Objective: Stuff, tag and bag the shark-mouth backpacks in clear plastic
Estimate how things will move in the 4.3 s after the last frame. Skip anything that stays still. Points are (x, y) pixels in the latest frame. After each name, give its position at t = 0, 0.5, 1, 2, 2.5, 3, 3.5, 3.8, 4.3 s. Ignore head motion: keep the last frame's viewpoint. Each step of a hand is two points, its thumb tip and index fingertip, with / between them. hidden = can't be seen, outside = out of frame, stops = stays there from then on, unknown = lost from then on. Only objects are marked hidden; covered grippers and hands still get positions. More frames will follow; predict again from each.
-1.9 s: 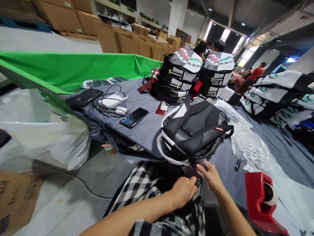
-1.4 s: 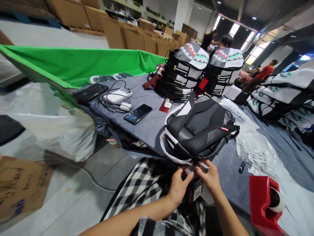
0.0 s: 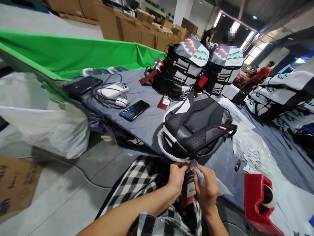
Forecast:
black and white backpack: (196, 127) (196, 126) (197, 127) (196, 127) (195, 127) (189, 126) (191, 125) (191, 127) (196, 128)
strip of clear tape: hidden hidden hidden hidden hidden hidden (266, 227) (268, 235) (197, 167)
left hand: (192, 163)/(190, 161) (190, 163)/(188, 167) (190, 167)/(191, 164) (188, 170)/(191, 167) (196, 166)/(195, 159) (196, 167)/(192, 162) (198, 168)/(191, 163) (198, 169)/(191, 164) (199, 169)/(194, 164)
right hand: (196, 171)/(195, 165) (194, 165)/(191, 166) (195, 164)/(191, 168) (195, 162)/(194, 168) (196, 162)/(196, 168) (258, 202)/(258, 205) (278, 216)/(273, 224) outside (200, 171)/(198, 177)

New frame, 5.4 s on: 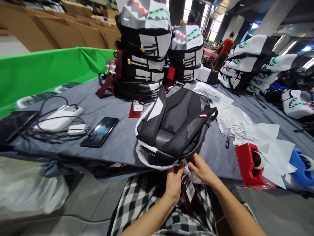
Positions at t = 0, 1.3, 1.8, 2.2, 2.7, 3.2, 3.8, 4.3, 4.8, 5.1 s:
black and white backpack: (174, 125) (185, 144) (187, 128) (181, 126) (179, 127) (186, 131) (187, 129) (187, 127) (182, 134) (183, 130)
right hand: (188, 163)/(185, 160) (216, 179)/(217, 175) (208, 132)/(203, 128) (155, 100)/(157, 105) (158, 96)/(156, 91) (181, 151)/(180, 152) (219, 103)/(218, 104) (220, 99)/(220, 100) (191, 105)/(194, 100) (193, 107)/(195, 102)

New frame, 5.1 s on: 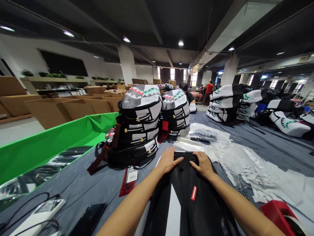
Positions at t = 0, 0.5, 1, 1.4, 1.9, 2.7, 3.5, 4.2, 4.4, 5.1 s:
black and white backpack: (186, 200) (186, 229) (183, 225) (188, 220) (183, 212) (187, 205) (188, 216) (182, 210) stops
left hand: (180, 157)/(175, 148) (176, 182)/(175, 171) (184, 169)/(177, 163) (198, 188)/(188, 171) (194, 188)/(186, 173) (196, 188)/(188, 170) (185, 173)/(185, 165) outside outside (186, 214)/(187, 196)
right hand: (191, 161)/(192, 154) (195, 182)/(194, 171) (187, 169)/(189, 163) (190, 168)/(188, 163) (199, 166)/(194, 159) (177, 161)/(173, 156) unknown

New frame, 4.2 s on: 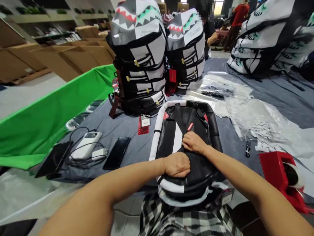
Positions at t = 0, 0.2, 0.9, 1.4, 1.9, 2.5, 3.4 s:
black and white backpack: (186, 147) (187, 147) (185, 147) (186, 162) (186, 150) (185, 143) (186, 141)
clear plastic bag: hidden hidden hidden (204, 101) (204, 101) (201, 103) (209, 94)
left hand: (190, 173)/(183, 175) (189, 165)/(187, 164) (190, 150)/(192, 140) (199, 168)/(195, 150) (197, 137)/(196, 125) (195, 138)/(195, 125) (196, 122)/(190, 108)
right hand: (182, 141)/(184, 144) (181, 142)/(181, 144) (179, 183)/(182, 179) (193, 137)/(193, 127) (216, 111)/(212, 111) (213, 108)/(214, 109) (218, 82)/(220, 83)

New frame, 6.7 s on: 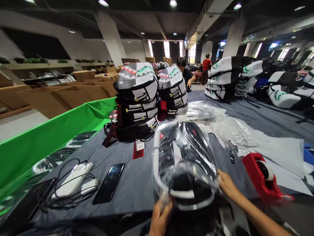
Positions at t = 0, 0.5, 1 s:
black and white backpack: (183, 161) (178, 145) (178, 145)
clear plastic bag: (184, 167) (177, 159) (180, 160)
red hang tag with barcode: hidden (211, 202) (213, 209)
left hand: (169, 188)/(168, 188) (192, 199)/(191, 195) (209, 191)/(200, 197)
right hand: (214, 176)/(212, 180) (225, 188)/(224, 186) (219, 195)/(220, 204)

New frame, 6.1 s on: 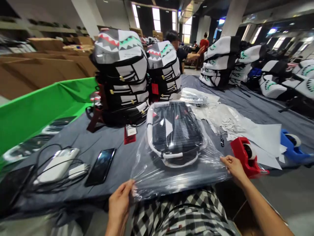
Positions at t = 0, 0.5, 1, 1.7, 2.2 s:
clear plastic bag: (178, 148) (180, 147) (181, 147) (179, 140) (181, 141)
left hand: (137, 181)/(136, 184) (131, 186)/(130, 187) (123, 191)/(124, 181) (130, 169)/(136, 174) (180, 167)/(175, 163)

